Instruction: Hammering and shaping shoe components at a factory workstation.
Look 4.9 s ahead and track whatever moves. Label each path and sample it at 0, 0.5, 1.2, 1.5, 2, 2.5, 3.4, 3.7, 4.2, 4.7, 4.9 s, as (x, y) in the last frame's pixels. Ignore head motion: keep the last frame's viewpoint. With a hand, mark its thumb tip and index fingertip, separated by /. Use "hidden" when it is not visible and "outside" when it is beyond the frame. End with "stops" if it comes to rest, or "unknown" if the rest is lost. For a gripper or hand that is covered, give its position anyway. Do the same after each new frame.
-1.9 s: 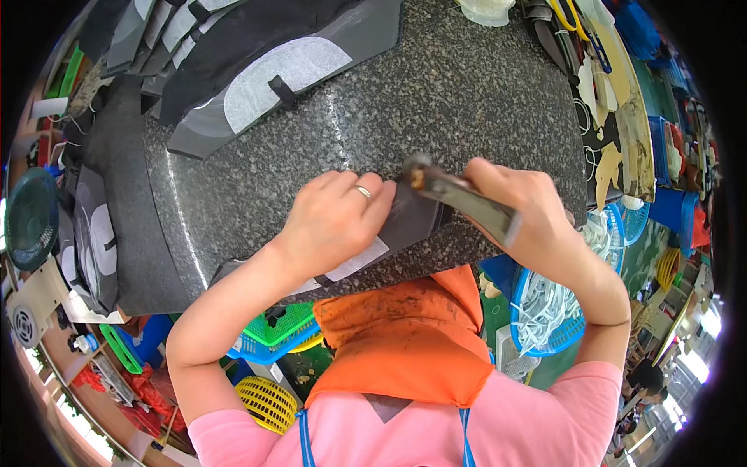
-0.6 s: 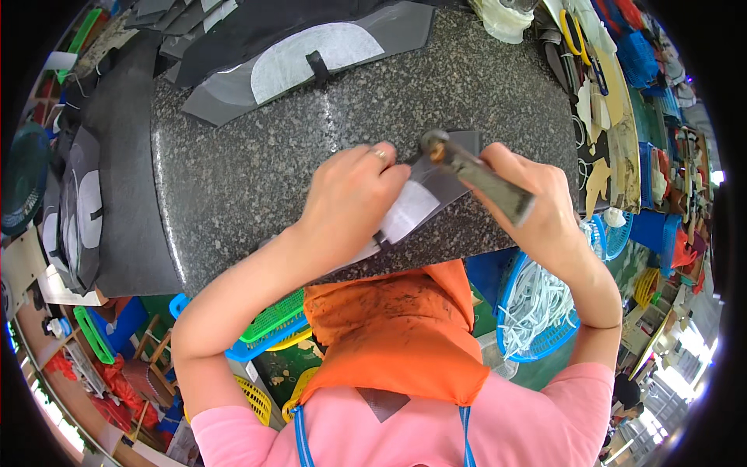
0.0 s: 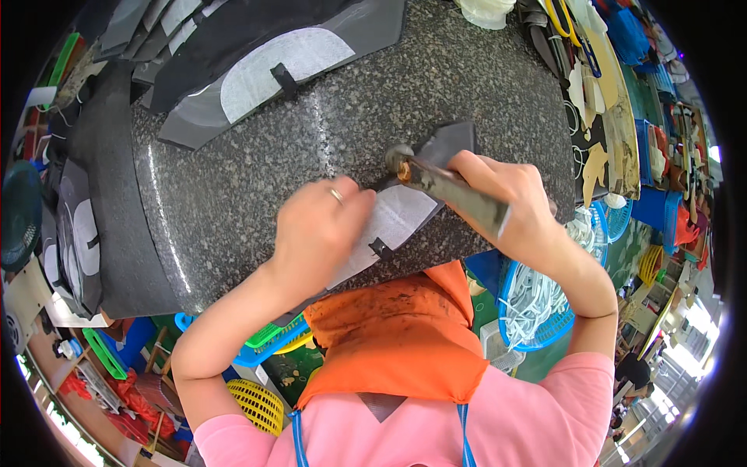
metal hammer with wooden handle: (446, 189) (456, 168) (403, 217) (377, 219) (412, 205) (390, 240) (370, 252) (478, 141) (569, 140) (523, 126) (492, 121)
grey shoe piece with white patch: (376, 229) (389, 204) (376, 217) (369, 227) (404, 191) (409, 193) (407, 187) (402, 191) (427, 177) (265, 56) (265, 56)
grey shoe piece with white patch: hidden hidden hidden hidden hidden hidden hidden hidden (75, 255) (75, 255) (89, 241)
left hand: (355, 215)/(363, 198) (365, 192)/(376, 175) (334, 219)/(340, 207) (317, 231)/(320, 221) (349, 209)/(342, 207) (326, 232)/(330, 220) (316, 254)/(310, 243) (406, 260)/(396, 192) (433, 214)/(429, 146) (134, 123)/(86, 114) (89, 198)/(83, 206)
right hand: (452, 193)/(463, 179) (456, 175)/(465, 162) (404, 216)/(424, 197) (379, 215)/(407, 199) (428, 212)/(429, 197) (397, 238)/(420, 219) (371, 247)/(391, 231) (442, 172)/(440, 144) (530, 147)/(529, 141) (498, 140)/(496, 133) (476, 145)/(476, 135)

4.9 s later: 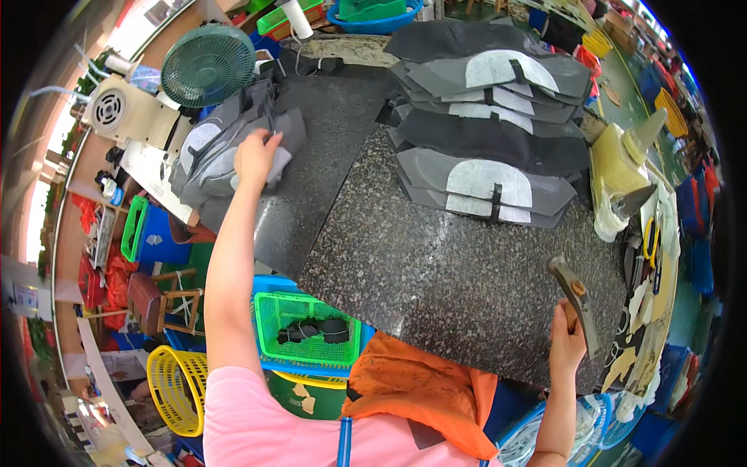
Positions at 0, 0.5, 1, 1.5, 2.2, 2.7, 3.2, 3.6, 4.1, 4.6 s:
metal hammer with wooden handle: (574, 298) (557, 327) (542, 331) (519, 331) (514, 335) (548, 324) (531, 320) (526, 316) (498, 315) (491, 310)
grey shoe piece with white patch: (259, 161) (450, 317) (457, 319) (451, 324) (443, 331) (492, 321) (495, 317) (487, 321) (481, 319) (478, 320)
left hand: (279, 136)/(266, 135) (485, 307)/(487, 300) (492, 311)/(503, 306) (471, 310)/(484, 307) (460, 314)/(454, 305) (483, 311)/(499, 306) (488, 303)/(501, 297) (462, 308)/(470, 305) (442, 307)/(449, 303) (423, 311)/(430, 305)
right hand: (558, 309)/(560, 303) (545, 339)/(556, 325) (539, 345)/(553, 342) (522, 337)/(536, 331) (520, 342)/(530, 339) (539, 330)/(549, 328) (535, 324)/(546, 320) (521, 321)/(533, 320) (499, 318)/(513, 316) (496, 316)/(510, 310)

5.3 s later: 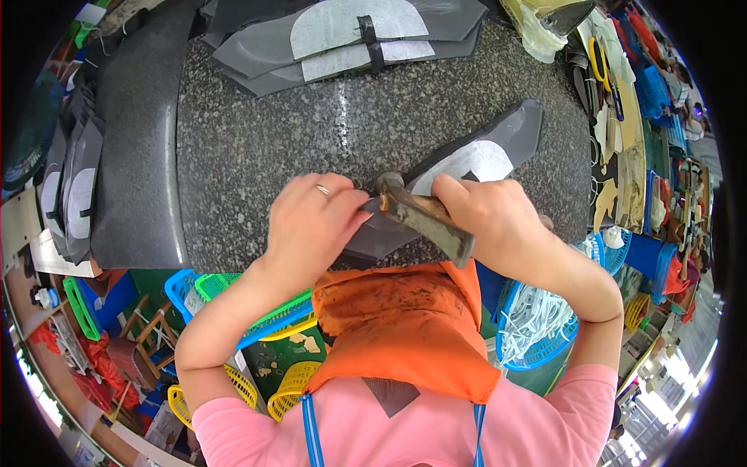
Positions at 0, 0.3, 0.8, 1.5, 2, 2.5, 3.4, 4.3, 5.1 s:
metal hammer with wooden handle: (423, 216) (419, 205) (409, 201) (533, 133) (489, 126) (463, 128) (484, 133) (471, 147) (87, 156)
grey shoe piece with white patch: (449, 181) (451, 179) (460, 172) outside (356, 6) stops
large stack of grey shoe pieces: (79, 193) (79, 193) (79, 193) (79, 193) (97, 167) (95, 173) (128, 169) (97, 209) (109, 99)
left hand: (356, 216)/(363, 201) (342, 215)/(343, 202) (344, 237)/(346, 215) (322, 48)/outside (77, 194)/(59, 203) (74, 194)/(49, 206) (130, 177)/(82, 198) unknown
right hand: (438, 209)/(454, 198) (430, 207)/(448, 200) (415, 208)/(444, 194) (512, 138)/(524, 133) (474, 133)/(494, 121) (454, 140)/(471, 122) (478, 142)/(487, 135) (467, 155)/(477, 141) (100, 144)/(99, 130)

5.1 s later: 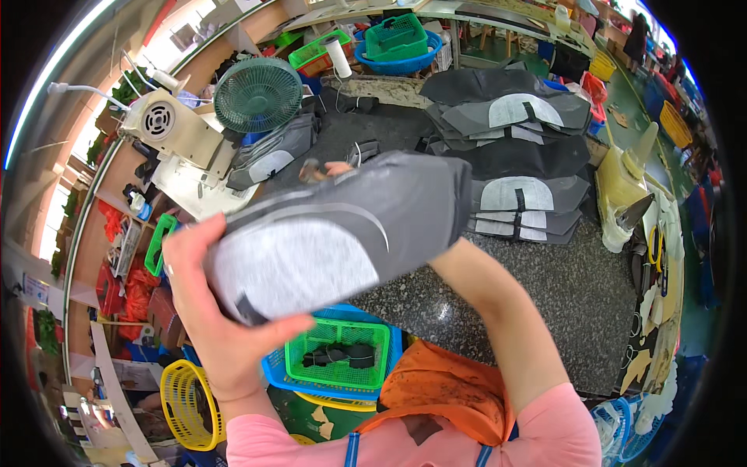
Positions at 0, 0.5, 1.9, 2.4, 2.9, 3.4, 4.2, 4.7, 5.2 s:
metal hammer with wooden handle: (315, 170) (524, 239) (552, 310) (528, 320) (552, 314) (550, 314) (557, 333) (562, 350) (545, 353)
grey shoe piece with white patch: hidden hidden (275, 146) (437, 360) (457, 339) (456, 339) (478, 341) (475, 343) (462, 342)
large stack of grey shoe pieces: (360, 154) (332, 198) stops
small stack of grey shoe pieces: (327, 243) (358, 252) (356, 253) (356, 253) (370, 243) stops
left hand: (321, 312)/(222, 225) (363, 279)/(349, 240) (244, 156)/(247, 148) (473, 350)/(459, 343) (365, 242)/(364, 240) (364, 226)/(363, 226) (526, 336)/(525, 329) (511, 331)/(521, 328) (496, 343)/(509, 337)
right hand: (331, 173)/(332, 163) (512, 256)/(512, 254) (539, 325)/(536, 321) (508, 347)/(517, 328) (535, 337)/(543, 323) (533, 337)/(541, 323) (543, 347)/(554, 334) (560, 362)/(569, 357) (549, 357)/(557, 350)

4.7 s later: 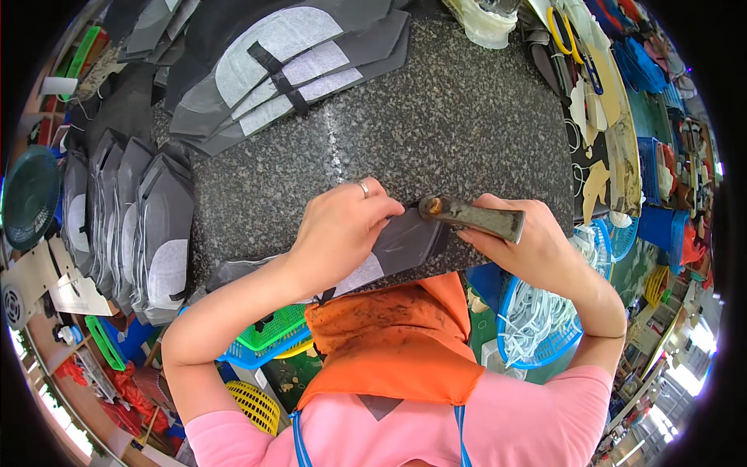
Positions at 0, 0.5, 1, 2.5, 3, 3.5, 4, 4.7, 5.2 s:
metal hammer with wooden handle: (469, 217) (443, 234) (447, 223) (444, 218) (402, 221) (372, 252) (339, 289) (316, 261) (532, 145)
grey shoe piece with white patch: (338, 266) (323, 275) (345, 272) (387, 230) (376, 243) (367, 246) (367, 236) (371, 233) (267, 26)
left hand: (380, 222)/(391, 210) (369, 246)/(380, 233) (359, 237)/(342, 234) (350, 224)/(359, 204) (331, 247)/(334, 234) (314, 264)/(314, 258) (292, 277)/(292, 276) (288, 295)/(283, 282) (257, 64)/(237, 10)
right hand: (474, 236)/(485, 223) (453, 237)/(460, 222) (454, 233)/(465, 220) (445, 217)/(453, 201) (395, 229)/(419, 215) (359, 254)/(387, 236) (340, 282)/(365, 262) (324, 267)/(342, 244) (505, 149)/(509, 143)

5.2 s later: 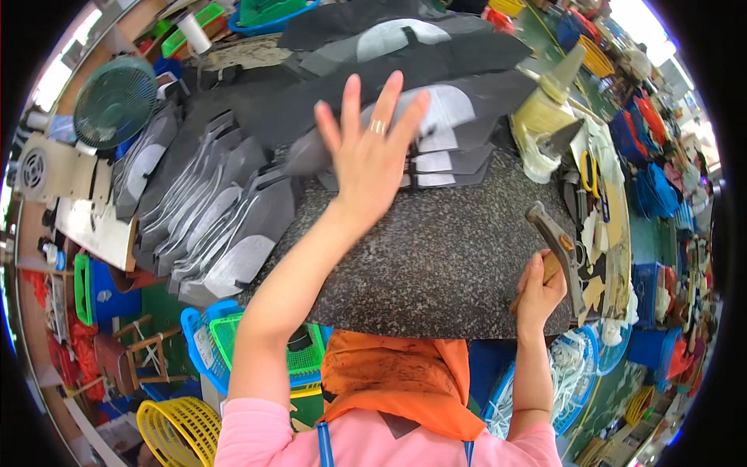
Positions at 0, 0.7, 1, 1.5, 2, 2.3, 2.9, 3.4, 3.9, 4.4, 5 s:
metal hammer with wooden handle: (553, 255) (352, 246) (288, 255) (341, 339) (466, 275) (483, 261) (520, 248) (504, 250) (486, 257) (511, 202) (435, 252)
grey shoe piece with white patch: hidden (260, 265) (265, 270) (303, 320) (377, 318) (394, 310) (447, 295) (435, 300) (415, 305) (415, 305) hidden
small stack of grey shoe pieces: (239, 245) (220, 264) (208, 267) (251, 236) (272, 227) (278, 222) (260, 235) (260, 235) (260, 235) (260, 235) hidden
green plastic basket with black bundles: (274, 346) (274, 346) (274, 346) (274, 346) (274, 346) (274, 346) (272, 341) (272, 344) (244, 378) (202, 335) (215, 338)
left hand: (397, 139)/(412, 96) (286, 259)/(276, 249) (275, 254)/(275, 240) (280, 238)/(287, 223) (292, 189)/(280, 174) (308, 168)/(293, 174) (283, 318)/(275, 301) (269, 327)/(272, 325) (193, 365)/(185, 357) (126, 348)/(129, 337) (175, 369)/(175, 350)
right hand: (535, 255)/(538, 252) (345, 258)/(350, 233) (296, 254)/(285, 236) (364, 327)/(352, 318) (456, 295)/(459, 283) (471, 287)/(471, 274) (510, 267)/(511, 256) (494, 270)/(497, 262) (482, 274)/(488, 270) (504, 218)/(510, 211) (412, 318)/(402, 271)

